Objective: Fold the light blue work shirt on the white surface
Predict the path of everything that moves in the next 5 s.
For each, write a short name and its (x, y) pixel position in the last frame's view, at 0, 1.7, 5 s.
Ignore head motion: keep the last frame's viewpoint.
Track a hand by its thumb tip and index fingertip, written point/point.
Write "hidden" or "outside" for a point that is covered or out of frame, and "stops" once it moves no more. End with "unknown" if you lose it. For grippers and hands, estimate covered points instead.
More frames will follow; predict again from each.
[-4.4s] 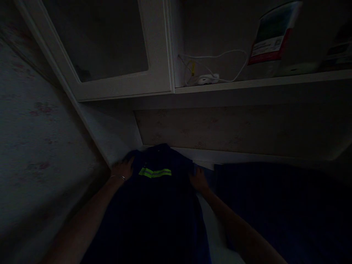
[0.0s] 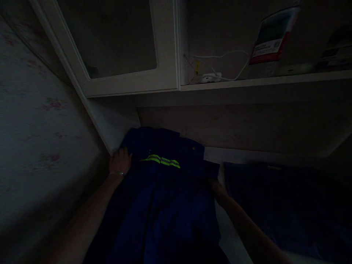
navy work shirt with chest logo and thin stripe: (283, 205) (283, 205) (163, 188)
navy work shirt with wide reflective stripe: (157, 205) (171, 215) hidden
left hand: (133, 155)/(128, 149) (183, 229)/(182, 224) (161, 198)/(163, 191)
right hand: (206, 178)/(204, 175) (239, 255)/(241, 260) (186, 170)/(192, 160)

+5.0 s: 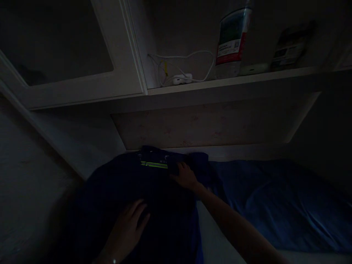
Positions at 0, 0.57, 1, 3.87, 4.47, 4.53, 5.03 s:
light blue work shirt: (275, 205) (275, 205) (275, 205) (160, 212) (159, 237) (159, 239) (153, 242)
navy work shirt with chest logo and thin stripe: (146, 205) (151, 214) (148, 161) stops
right hand: (172, 177)/(177, 165) (204, 166)/(201, 167) (225, 175)/(222, 173) unknown

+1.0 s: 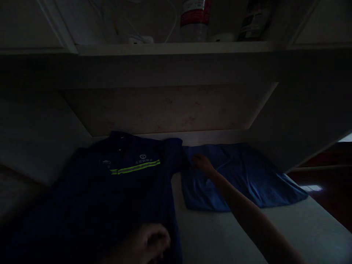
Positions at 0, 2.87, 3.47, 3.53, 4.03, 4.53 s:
light blue work shirt: (239, 178) (122, 198) (113, 223) (109, 227) (102, 229) (120, 198)
left hand: (169, 241)/(171, 245) (80, 152)/(78, 151) outside outside (72, 202)/(73, 207) (101, 162)/(104, 160)

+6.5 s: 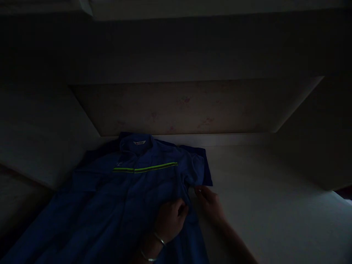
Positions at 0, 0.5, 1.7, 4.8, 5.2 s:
light blue work shirt: (127, 213) (127, 213) (127, 214) (222, 249) (221, 248)
left hand: (187, 207)/(186, 213) (187, 208)/(186, 214) (186, 208)/(186, 214) (125, 188)/(126, 177) (143, 202)/(141, 203)
right hand: (196, 190)/(193, 190) (195, 192)/(192, 192) (195, 192)/(192, 192) (233, 200)/(227, 188) (233, 201)/(228, 189)

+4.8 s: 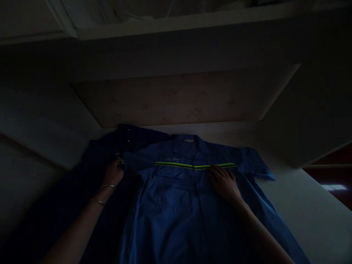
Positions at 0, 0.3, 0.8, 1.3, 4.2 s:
left hand: (123, 167)/(124, 160) (137, 177)/(136, 179) (130, 172)/(125, 174) (133, 161)/(131, 155) (167, 170)/(166, 162)

